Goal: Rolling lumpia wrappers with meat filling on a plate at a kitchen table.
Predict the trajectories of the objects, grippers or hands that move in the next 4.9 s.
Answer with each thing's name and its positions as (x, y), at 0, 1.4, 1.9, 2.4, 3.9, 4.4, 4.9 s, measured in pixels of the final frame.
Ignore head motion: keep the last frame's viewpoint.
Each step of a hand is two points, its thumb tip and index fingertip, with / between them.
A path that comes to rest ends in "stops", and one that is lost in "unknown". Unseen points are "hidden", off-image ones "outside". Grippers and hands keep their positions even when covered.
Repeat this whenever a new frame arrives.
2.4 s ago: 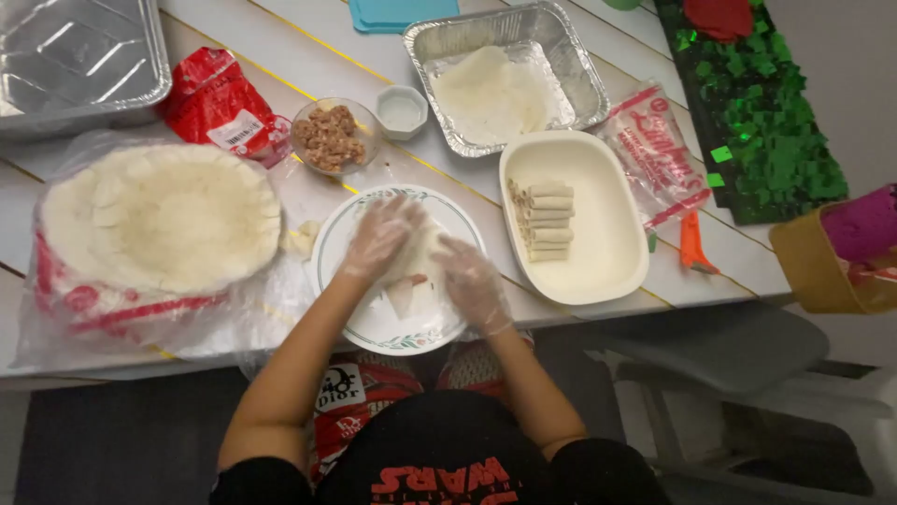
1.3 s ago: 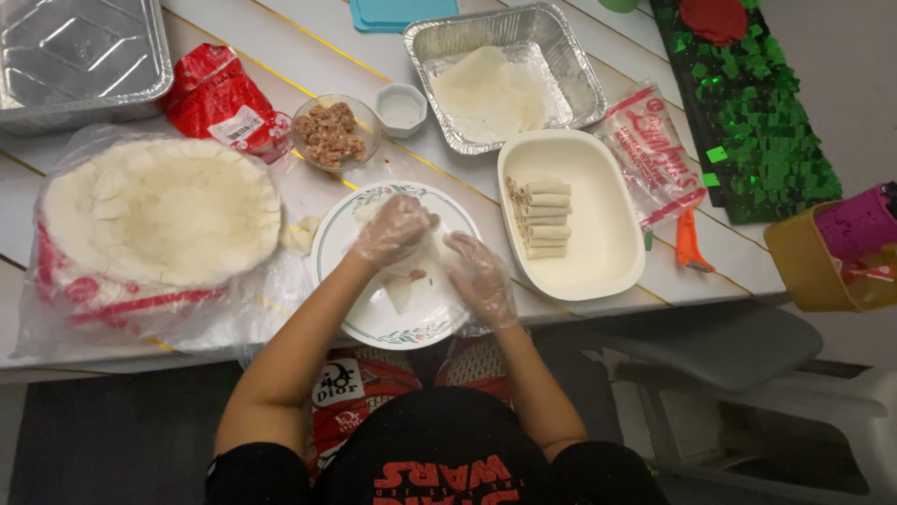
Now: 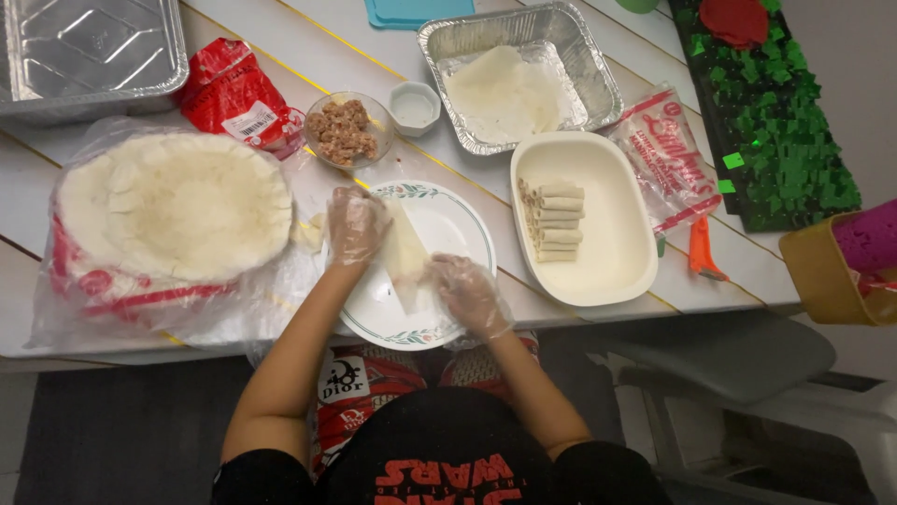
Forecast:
left hand: (361, 199)/(360, 197) (370, 219)/(391, 196) (366, 249)/(381, 232) (382, 271)/(396, 254) (355, 282)/(382, 266) (318, 224)/(337, 212) (370, 281)/(394, 264)
right hand: (449, 288)/(426, 268) (432, 287)/(421, 276) (412, 130)/(413, 129) (402, 270)/(389, 234) (456, 251)/(423, 245) (450, 213)/(423, 209) (417, 281)/(401, 258)

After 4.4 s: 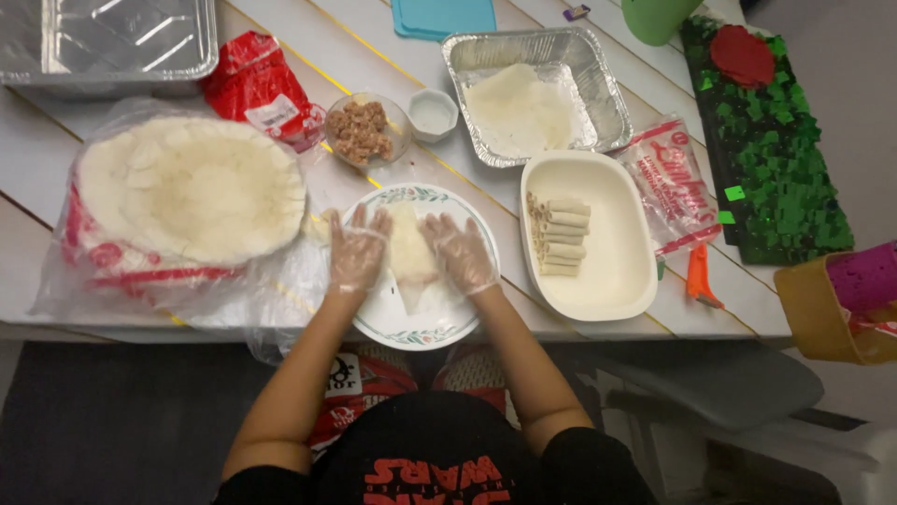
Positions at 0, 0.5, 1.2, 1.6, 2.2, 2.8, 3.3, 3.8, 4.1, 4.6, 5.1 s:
left hand: (339, 221)/(359, 211) (384, 281)/(409, 266) (403, 312)/(415, 299) (405, 294)/(408, 291) (417, 296)/(408, 290) (424, 282)/(414, 280) (427, 276)/(425, 278) (430, 271)/(425, 265) (421, 267)/(424, 257) (417, 276)/(409, 255) (406, 275)/(405, 251)
right hand: (468, 221)/(442, 214) (431, 284)/(416, 261) (430, 284)/(407, 275) (458, 292)/(431, 278) (430, 283)/(434, 281) (424, 271)/(436, 272) (454, 267)/(457, 253) (425, 288)/(431, 278) (425, 283)/(426, 278) (425, 274)/(429, 276) (419, 278)/(425, 277)

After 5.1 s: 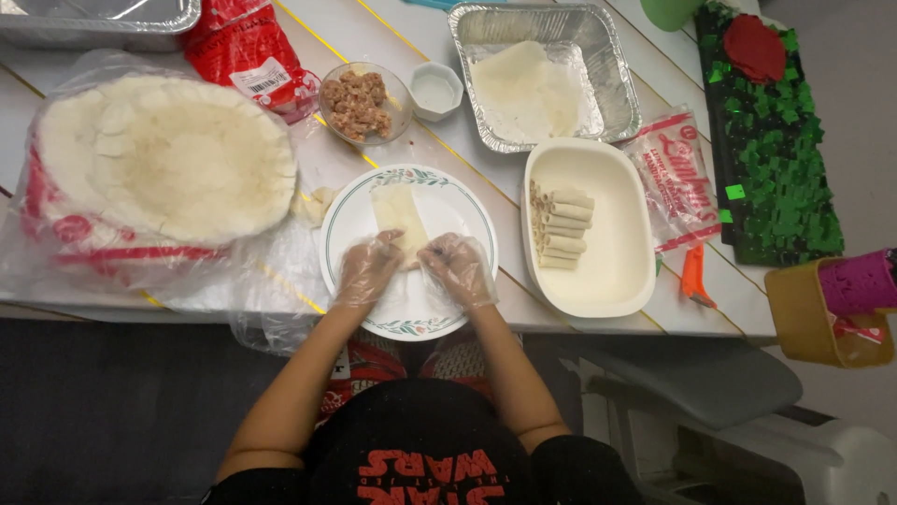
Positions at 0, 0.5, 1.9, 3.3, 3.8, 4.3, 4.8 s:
lumpia wrapper with meat filling: (404, 233) (402, 233) (403, 226) (405, 226) (404, 223) (400, 216) (398, 212)
left hand: (402, 255)/(402, 231) (396, 281)/(396, 273) (398, 258)/(396, 263) (383, 244)/(383, 251) (396, 240)/(389, 246) (386, 240)/(388, 242) (392, 234)/(387, 239)
right hand: (416, 260)/(422, 259) (421, 258)/(423, 252) (415, 264)/(412, 254) (427, 241)/(428, 236) (419, 237)/(423, 234) (413, 244)/(412, 235) (402, 238)/(403, 235)

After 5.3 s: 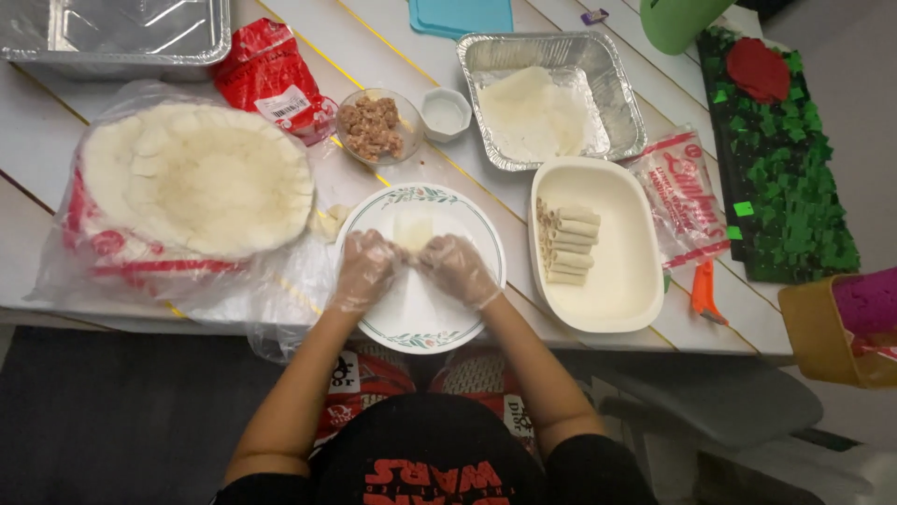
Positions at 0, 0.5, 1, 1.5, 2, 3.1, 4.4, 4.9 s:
lumpia wrapper with meat filling: (411, 243) (416, 249) (415, 250) (417, 243) (417, 243) (418, 250) (417, 258) (414, 268)
left hand: (393, 257)/(392, 259) (413, 261)/(405, 264) (405, 270)/(402, 268) (408, 253)/(405, 256) (407, 252)/(402, 255) (405, 254)/(399, 258) (401, 268)/(406, 273) (401, 269)/(399, 274)
right hand: (418, 267)/(423, 265) (423, 268)/(426, 267) (423, 272)/(427, 267) (425, 261)/(430, 262) (423, 249)/(431, 258) (422, 262)/(422, 260) (420, 263)/(424, 262) (420, 279)/(418, 275)

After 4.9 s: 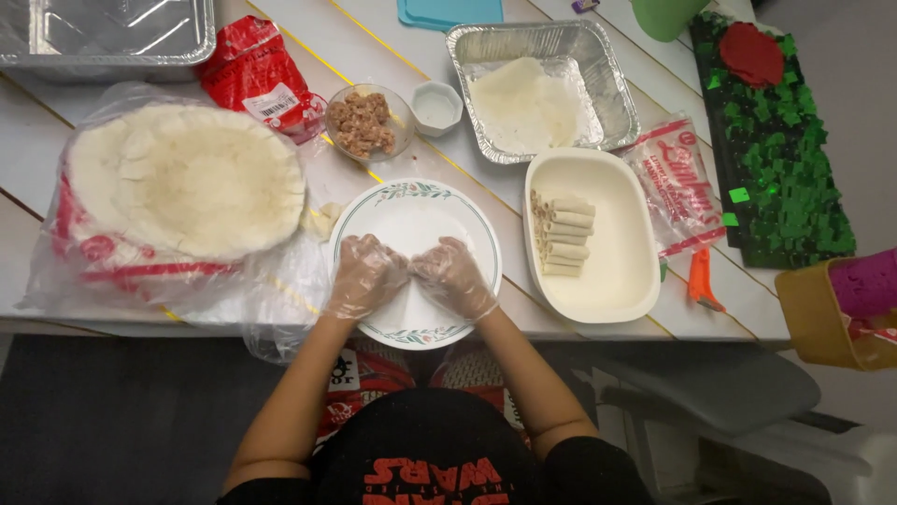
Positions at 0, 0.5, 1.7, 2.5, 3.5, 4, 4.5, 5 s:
lumpia wrapper with meat filling: (409, 264) (409, 252) (434, 275) (432, 276) (441, 264) (439, 270) (434, 282) (442, 288)
left hand: (396, 265)/(393, 270) (393, 260)/(391, 261) (424, 285)/(421, 277) (433, 290)/(422, 278) (439, 282)/(430, 272) (446, 286)/(438, 279) (447, 287)/(432, 273) (440, 297)/(429, 292)
right hand: (415, 274)/(413, 270) (413, 258)/(413, 253) (430, 292)/(433, 272) (430, 288)/(450, 268) (445, 285)/(446, 266) (441, 280)/(441, 271) (438, 290)/(442, 268) (434, 302)/(443, 284)

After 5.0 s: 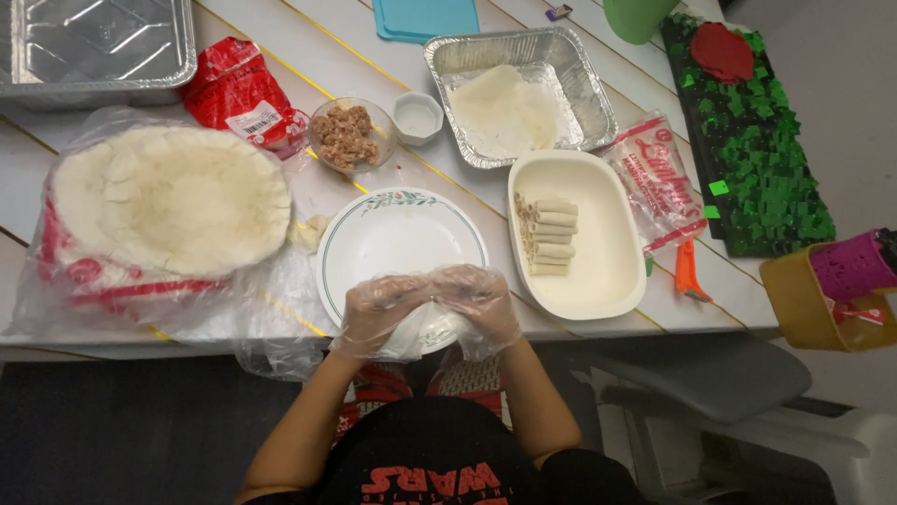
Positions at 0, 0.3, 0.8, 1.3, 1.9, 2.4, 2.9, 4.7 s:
lumpia wrapper with meat filling: (428, 290) (426, 284) (420, 290) (428, 291) (447, 286) (567, 229) (566, 230) (548, 201)
thin translucent lumpia wrapper: (505, 109) (505, 109) (505, 109) (505, 109) (505, 109) (505, 109) (505, 109) (513, 67)
left hand: (426, 300)/(415, 295) (413, 291)/(418, 279) (412, 297)/(411, 286) (414, 297)/(413, 285) (438, 302)/(432, 292) (388, 263)/(387, 245) (368, 202)/(371, 192) (339, 145)/(345, 122)
right hand: (419, 304)/(427, 285) (438, 298)/(438, 282) (430, 306)/(432, 286) (435, 302)/(439, 283) (444, 302)/(449, 282) (574, 238)/(577, 225) (569, 235)/(572, 233) (554, 26)/(544, 29)

